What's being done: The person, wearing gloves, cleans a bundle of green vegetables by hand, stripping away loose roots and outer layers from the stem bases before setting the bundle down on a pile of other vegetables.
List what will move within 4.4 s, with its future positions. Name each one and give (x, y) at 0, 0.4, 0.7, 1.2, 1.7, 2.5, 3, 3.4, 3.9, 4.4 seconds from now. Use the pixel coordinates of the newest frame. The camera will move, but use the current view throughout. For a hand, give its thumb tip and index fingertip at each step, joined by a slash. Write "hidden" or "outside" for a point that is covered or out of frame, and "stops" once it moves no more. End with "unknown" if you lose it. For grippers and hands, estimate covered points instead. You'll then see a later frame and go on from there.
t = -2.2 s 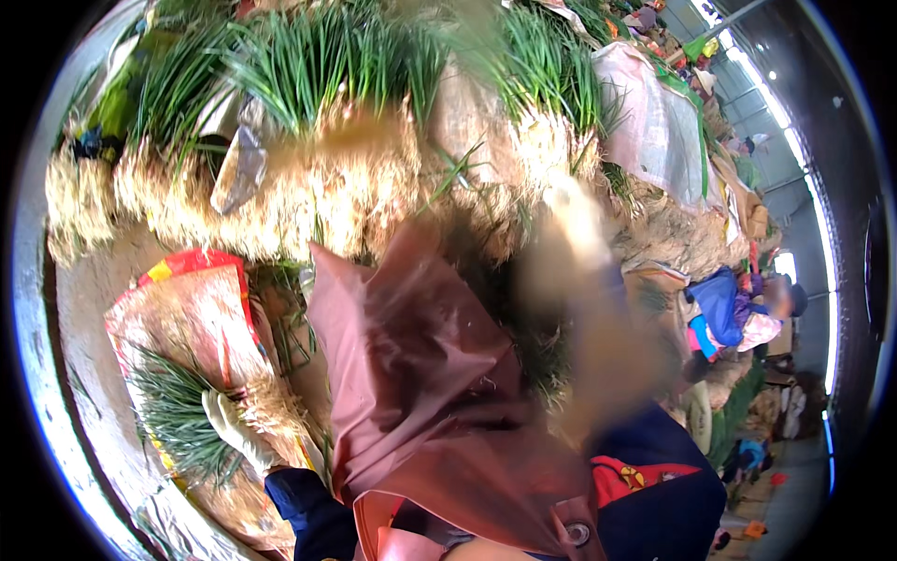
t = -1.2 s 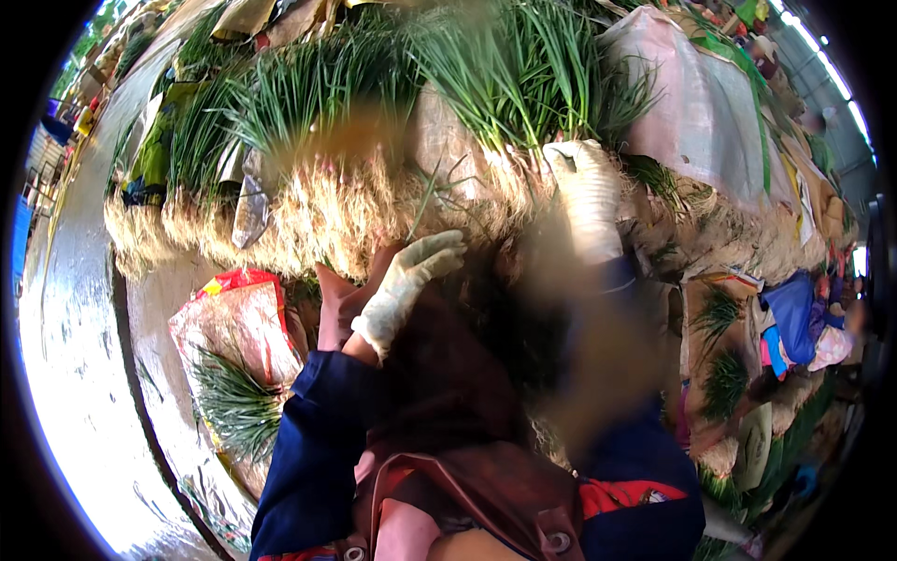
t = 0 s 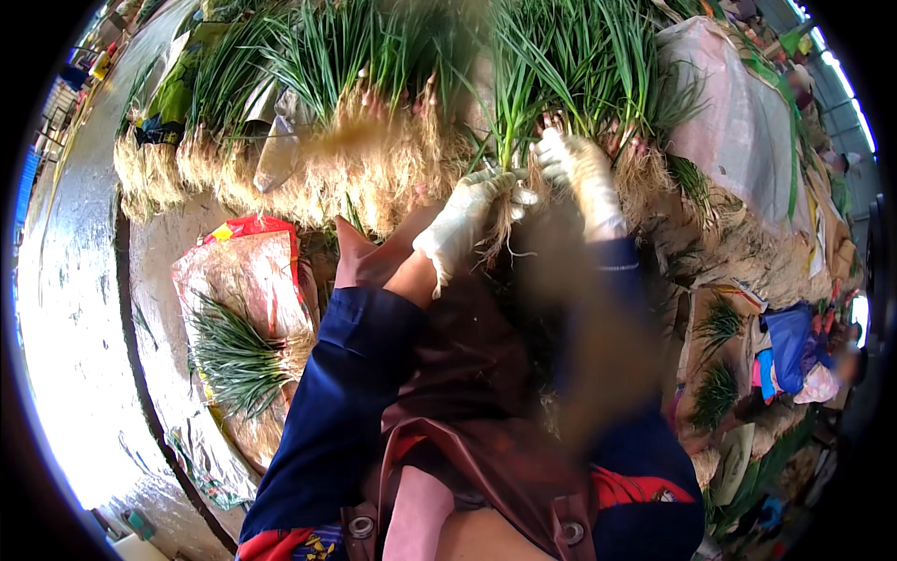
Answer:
bunch of green onions: (507, 147) (524, 165) (519, 138) (484, 138) (499, 167) (465, 180) (482, 166) (474, 168) (481, 197) (465, 204)
left hand: (512, 177)/(525, 179) (519, 201)/(536, 197) (485, 206)/(493, 204) (477, 160)/(503, 158) (525, 200)/(532, 208) (476, 216)/(485, 188) (499, 188)/(504, 193) (497, 190)/(504, 197) (494, 217)/(509, 221) (488, 231)/(501, 235)
right hand: (549, 141)/(546, 140) (541, 162)/(513, 166) (510, 154)/(508, 144) (553, 251)/(560, 243) (545, 204)/(561, 202) (579, 177)/(573, 185) (511, 195)/(510, 192) (563, 172)/(570, 179) (524, 186)/(514, 189) (501, 208)/(496, 216)

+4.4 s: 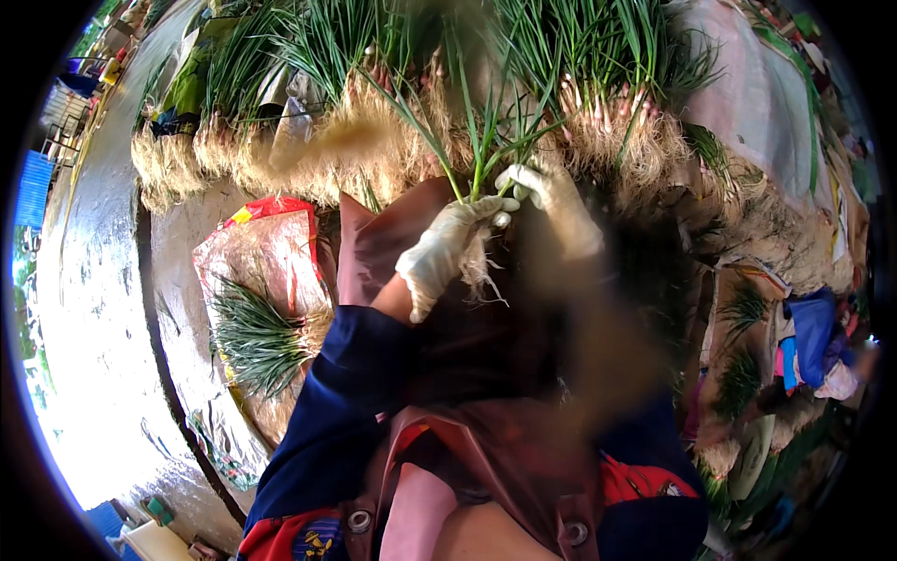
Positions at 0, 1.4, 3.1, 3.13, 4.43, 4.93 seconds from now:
bunch of green onions: (478, 171) (489, 155) (470, 106) (475, 107) (485, 131) (470, 98)
left hand: (501, 196)/(515, 201) (505, 184)/(523, 181) (501, 116)/(505, 122) (507, 121)/(511, 128) (510, 155)/(523, 161) (506, 118)/(513, 115)
right hand: (515, 175)/(511, 183) (537, 164)/(537, 167) (532, 130)/(547, 135) (529, 134)/(543, 136) (519, 135)/(530, 125) (564, 104)/(573, 103)

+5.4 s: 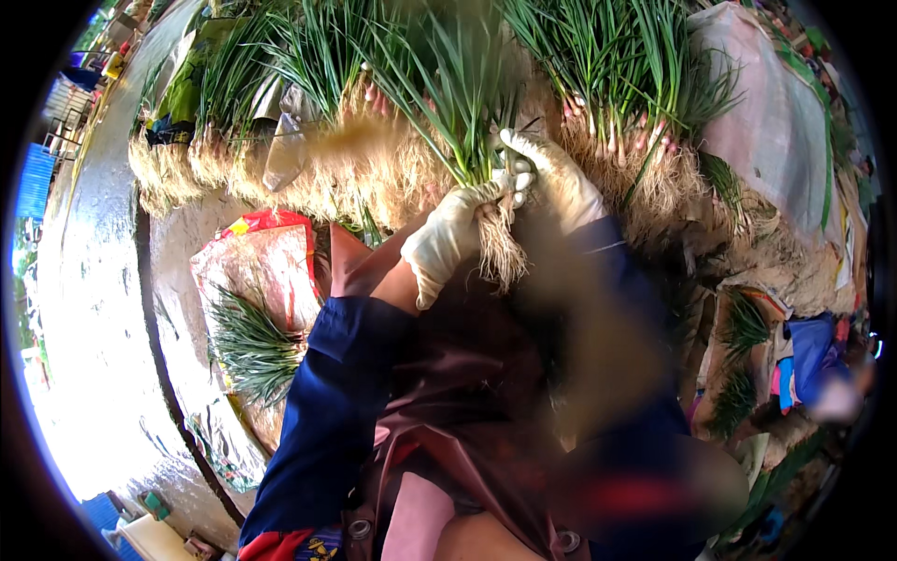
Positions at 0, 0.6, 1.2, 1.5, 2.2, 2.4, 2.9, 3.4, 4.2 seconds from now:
bunch of green onions: (474, 151) (473, 169) (473, 181) (468, 172) (472, 142) (469, 150) (474, 151) (543, 122) (518, 157)
left hand: (501, 175)/(516, 170) (507, 207)/(512, 194) (503, 225)/(512, 220) (500, 211)/(506, 227) (502, 165)/(519, 159) (500, 176)/(519, 170) (507, 182)/(520, 178) (574, 136)/(581, 136) (562, 190)/(564, 196)
right hand: (512, 138)/(498, 145) (515, 147)/(511, 151) (547, 179)/(555, 145) (499, 163)/(503, 155) (593, 124)/(610, 125) (609, 103)/(611, 106) (605, 102)/(610, 104) (597, 122)/(592, 117) (602, 210)/(605, 206)

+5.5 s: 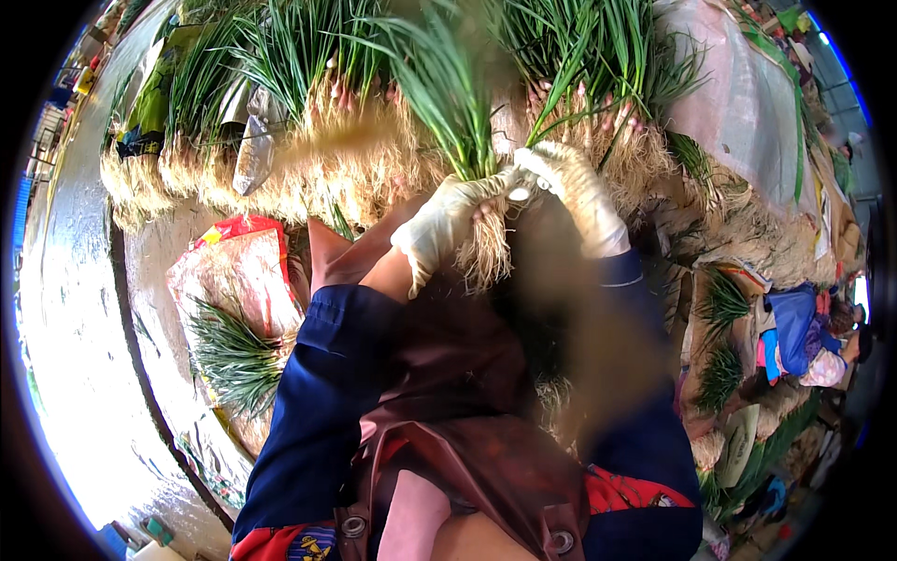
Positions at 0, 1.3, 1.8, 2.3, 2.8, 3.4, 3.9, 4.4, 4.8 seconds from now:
bunch of green onions: (471, 147) (470, 161) (465, 163) (437, 125) (477, 153) (477, 164) (403, 96) (452, 139) (455, 141)
left hand: (505, 172)/(515, 173) (504, 196)/(507, 198) (493, 196)/(495, 201) (464, 158)/(480, 145) (506, 188)/(511, 195) (499, 197)/(509, 195) (407, 123)/(436, 91) (489, 151)/(497, 152) (493, 173)/(495, 169)
right hand: (530, 145)/(519, 143) (513, 170)/(512, 176) (514, 153)/(497, 153) (557, 169)/(575, 167) (517, 165)/(516, 164) (548, 157)/(523, 158) (531, 151)/(533, 156) (519, 164)/(527, 162) (523, 136)/(532, 133)

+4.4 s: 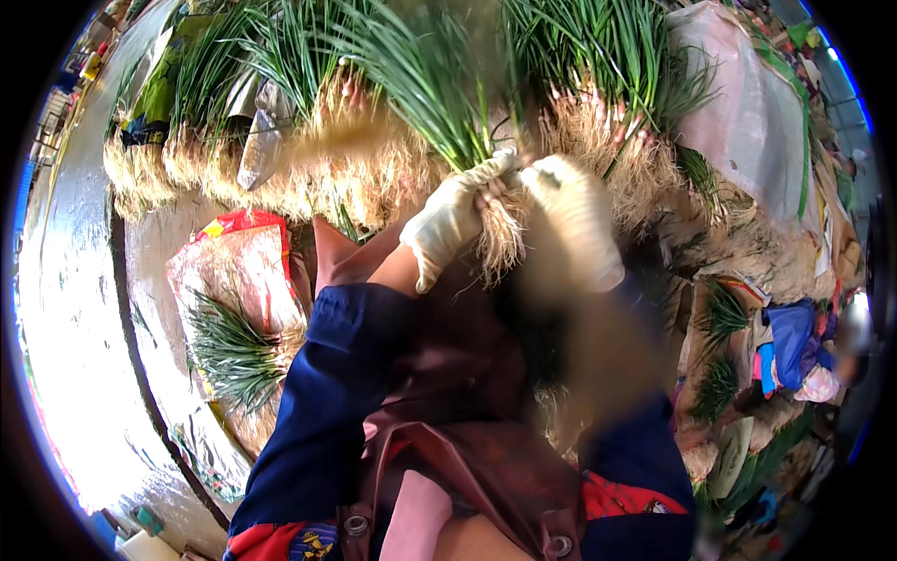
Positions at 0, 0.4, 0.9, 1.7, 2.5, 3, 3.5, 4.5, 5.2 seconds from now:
bunch of green onions: (467, 143) (469, 146) (472, 157) (443, 157) (446, 163) (449, 163) (456, 169) (449, 144) (475, 157)
left hand: (503, 157)/(511, 159) (506, 180)/(508, 176) (507, 190)/(505, 194) (470, 191)/(479, 194) (469, 197)/(482, 188) (475, 203)/(490, 202) (480, 207)/(491, 201) (482, 179)/(492, 174) (502, 202)/(512, 199)
right hand: (532, 172)/(540, 170) (537, 144)/(545, 142) (539, 124)/(534, 136) (498, 206)/(514, 205) (498, 156)/(499, 153) (477, 164)/(478, 167) (494, 170)/(491, 170) (513, 152)/(520, 149) (521, 165)/(511, 173)

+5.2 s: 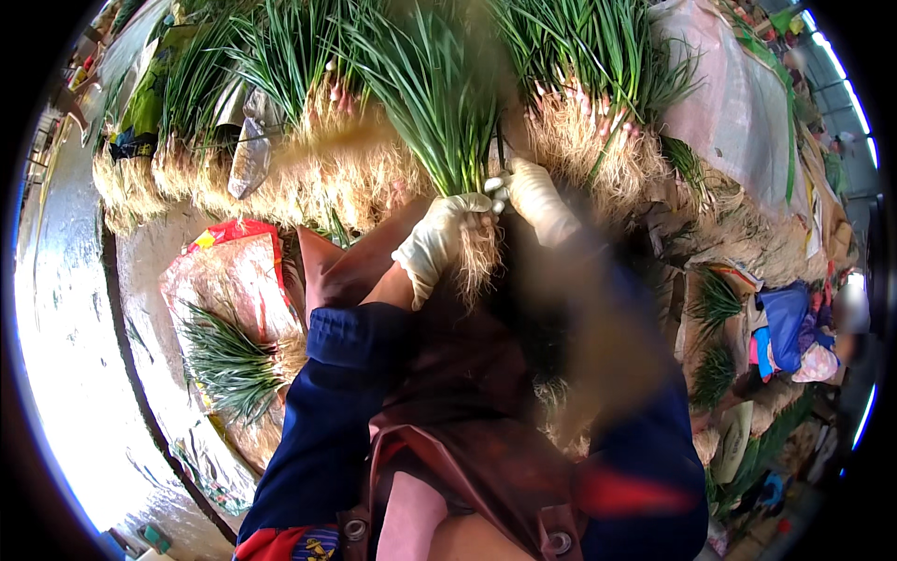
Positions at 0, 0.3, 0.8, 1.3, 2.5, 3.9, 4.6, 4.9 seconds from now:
bunch of green onions: (457, 158) (423, 145) (439, 137) (447, 150) (435, 139) (452, 148) (461, 142) (448, 157)
left hand: (485, 201)/(495, 197) (454, 178)/(465, 181) (470, 161)/(484, 168) (478, 183)/(490, 191) (453, 174)/(477, 169) (483, 185)/(491, 190) (498, 187)/(508, 183) (481, 200)/(507, 191)
right hand: (502, 164)/(493, 171) (532, 186)/(535, 180) (505, 170)/(508, 167) (496, 143)/(498, 149) (556, 272)/(562, 265) (522, 140)/(510, 152) (517, 135)/(518, 127) (592, 161)/(589, 153)

